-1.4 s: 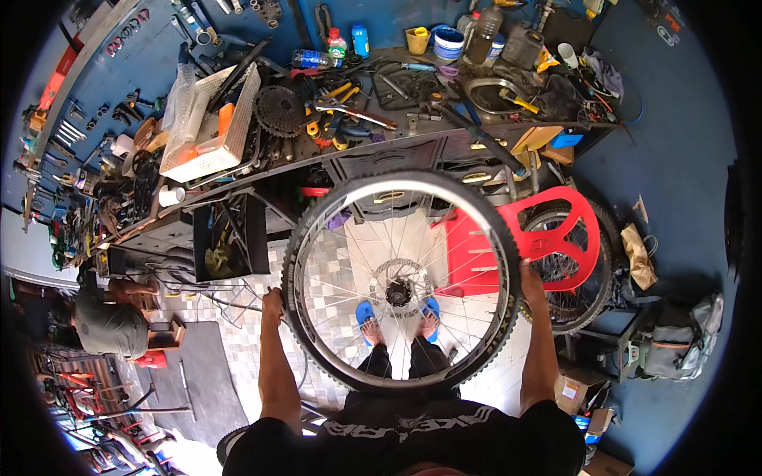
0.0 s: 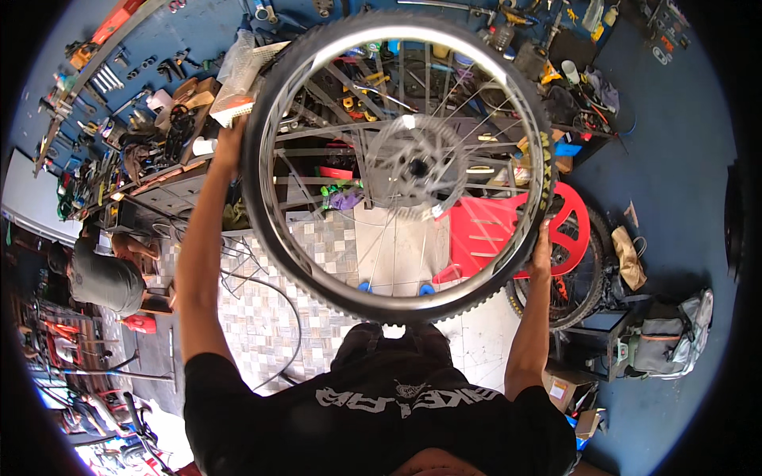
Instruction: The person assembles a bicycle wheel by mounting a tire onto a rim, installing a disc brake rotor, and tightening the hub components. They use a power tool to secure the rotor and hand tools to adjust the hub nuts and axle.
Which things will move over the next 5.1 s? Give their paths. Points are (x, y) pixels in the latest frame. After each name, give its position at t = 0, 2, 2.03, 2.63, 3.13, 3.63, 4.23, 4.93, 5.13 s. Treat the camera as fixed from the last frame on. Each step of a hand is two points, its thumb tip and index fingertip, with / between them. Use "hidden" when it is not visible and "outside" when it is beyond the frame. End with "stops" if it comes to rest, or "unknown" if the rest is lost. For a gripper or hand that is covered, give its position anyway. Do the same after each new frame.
bicycle wheel with Maxxis tire and disc rotor: (405, 168) (397, 233) stops
small dark metal punch: hidden (336, 233) (338, 235) (343, 230) (346, 228) (351, 226) (374, 225) stops
left hand: (243, 115)/(249, 121) (340, 226)/(341, 228) (343, 227)/(343, 229) (351, 224)/(350, 229) (354, 222)/(353, 227) (361, 222)/(357, 226) (398, 237)/(370, 228) stops
right hand: (547, 221)/(527, 218) (426, 236)/(421, 227) (425, 235)/(420, 227) (406, 231)/(408, 228) (402, 232)/(404, 232) (403, 230)/(404, 229) (401, 233)/(412, 225) (404, 237)/(413, 228) (404, 243)/(412, 234)

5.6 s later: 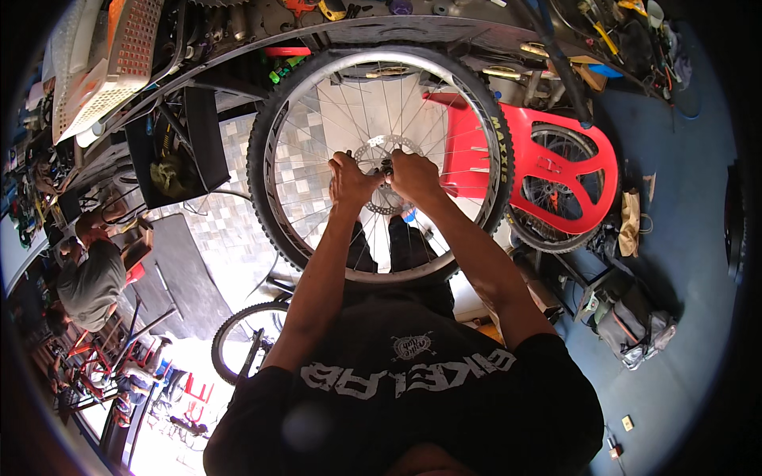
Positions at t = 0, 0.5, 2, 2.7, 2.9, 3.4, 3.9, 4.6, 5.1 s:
dark crank arm with spindle (makeshift hammer): (560, 63) (560, 63) (517, 198) (504, 188) (494, 185) (455, 208) (450, 209) (452, 209) (439, 211)
small dark metal punch: (349, 155) (317, 155) (390, 167) (389, 170) (390, 170) (390, 169) (390, 168) (390, 169) hidden
left hand: (385, 177)/(345, 159) (359, 164)/(320, 156) (387, 172)/(391, 163) stops
right hand: (388, 177)/(400, 166) (425, 141)/(442, 133) (505, 189)/(501, 189) (483, 194)/(481, 194) (472, 197)/(472, 193) (441, 218)/(449, 201) (440, 220)/(447, 207) (441, 221)/(447, 207) (432, 223)/(438, 209)

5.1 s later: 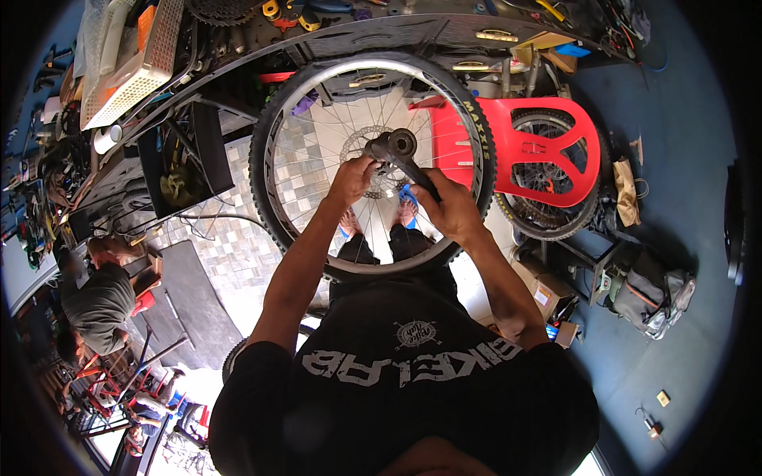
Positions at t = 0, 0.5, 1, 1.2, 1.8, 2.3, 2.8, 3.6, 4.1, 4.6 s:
dark crank arm with spindle (makeshift hammer): (420, 178) (416, 182) (411, 183) (425, 191) (438, 177) (447, 181) (441, 180) (416, 184) (426, 177) (425, 180)
small dark metal punch: hidden hidden hidden hidden (362, 152) (372, 160) (378, 164) (375, 161) stops
left hand: (377, 164)/(378, 157) (374, 167)/(377, 157) (370, 170)/(377, 158) (375, 169)/(377, 161) (364, 154)/(370, 147) (375, 159)/(379, 151) (377, 164)/(382, 158) stops
right hand: (414, 189)/(419, 178) (412, 192)/(418, 178) (410, 194)/(416, 173) (414, 197)/(423, 174) (432, 185)/(441, 171) (441, 188)/(450, 176) (437, 190)/(444, 178) (413, 194)/(421, 183) (423, 187)/(430, 177) (421, 191)/(427, 179)

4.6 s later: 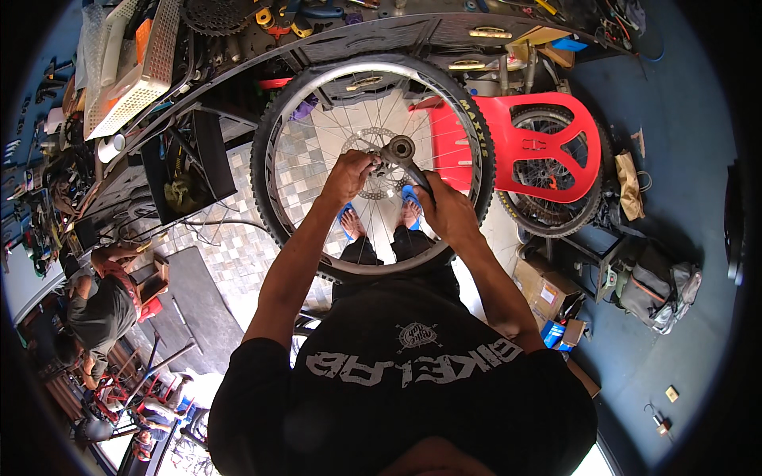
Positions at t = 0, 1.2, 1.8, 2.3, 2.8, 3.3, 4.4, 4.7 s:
dark crank arm with spindle (makeshift hammer): (423, 180) (426, 174) (411, 181) (495, 103) (585, 28) hidden hidden hidden
small dark metal punch: (373, 161) (376, 161) (352, 167) (331, 172) (341, 183) (384, 127) hidden hidden
left hand: (373, 168)/(378, 160) (377, 163)/(381, 156) (373, 165)/(373, 161) (341, 171)/(337, 167) (347, 179)/(342, 183) (394, 122)/(394, 118) (340, 128)/(362, 156) (341, 123)/(368, 145)
right hand: (418, 191)/(425, 179) (423, 185)/(431, 172) (409, 191)/(416, 178) (482, 103)/(493, 90) (577, 34)/(588, 29) (575, 23)/(581, 16) (585, 24)/(600, 26) (607, 14)/(607, 18)

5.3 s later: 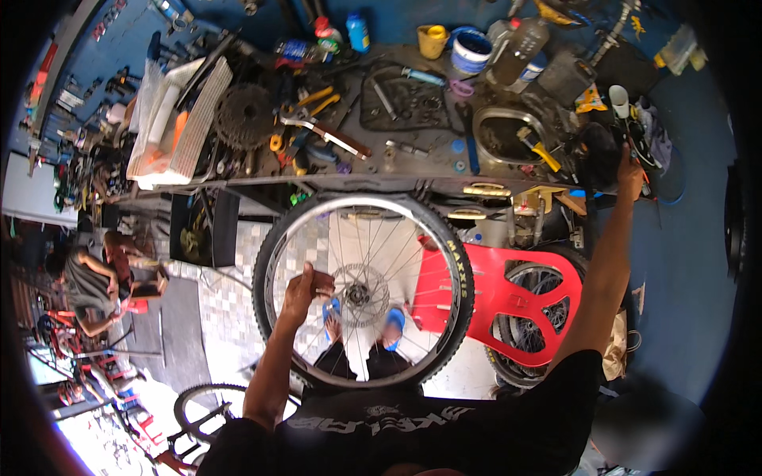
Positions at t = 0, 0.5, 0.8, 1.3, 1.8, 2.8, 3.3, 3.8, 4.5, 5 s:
bicycle wheel with Maxxis tire and disc rotor: (361, 293) (365, 290) (368, 285) (371, 278) (366, 275) (251, 287) (304, 268) (309, 261) (318, 287) (320, 305)
left hand: (305, 262)/(329, 279) (269, 287)/(257, 277) (262, 302)/(252, 310) (257, 296)/(269, 307) (260, 294)/(260, 306) (242, 302)/(231, 295) (270, 274)/(268, 266) (279, 264)/(280, 254) (289, 307)/(290, 296) (296, 330)/(294, 317)
right hand: (622, 144)/(629, 155) (505, 263)/(529, 242) (480, 305)/(480, 306) (475, 316)/(462, 319) (466, 323)/(451, 327) (441, 328)/(441, 331) (438, 344)/(442, 348) (435, 261)/(445, 254) (450, 107)/(450, 99) (429, 111)/(432, 104)

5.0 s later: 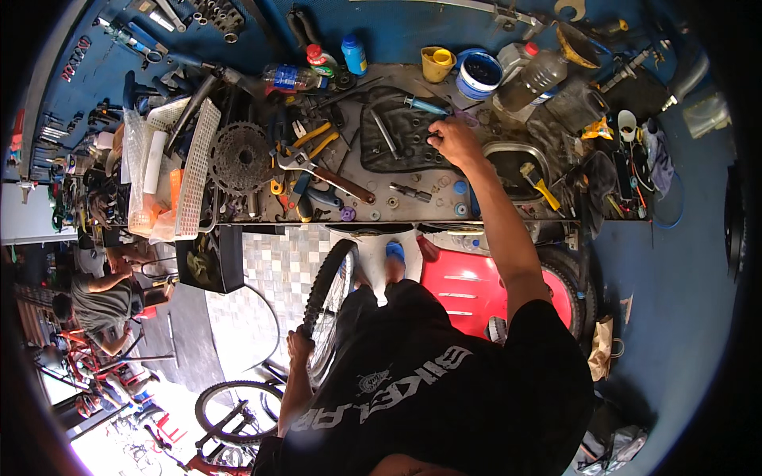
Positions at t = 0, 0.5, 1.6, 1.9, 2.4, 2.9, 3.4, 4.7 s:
bicycle wheel with Maxxis tire and disc rotor: (326, 309) (328, 303) (326, 322) (331, 324) (337, 331) (343, 327) (324, 349) (351, 324)
small black hub end cap: hidden (435, 139) (426, 330) (409, 348) (411, 350) (421, 358) hidden hidden
left hand: (307, 340)/(304, 328) (301, 339)/(298, 322) (313, 353)/(308, 339) (327, 357)/(317, 338) (332, 342)/(322, 338) (345, 349)/(340, 354) (323, 380)/(314, 376) (329, 381)/(317, 371)
right hand: (431, 137)/(434, 129) (429, 142)/(433, 128) (428, 338)/(434, 315) (411, 359)/(417, 335) (413, 358)/(416, 342) (416, 360)/(416, 352) (371, 323)/(379, 318) (416, 333)/(421, 333)

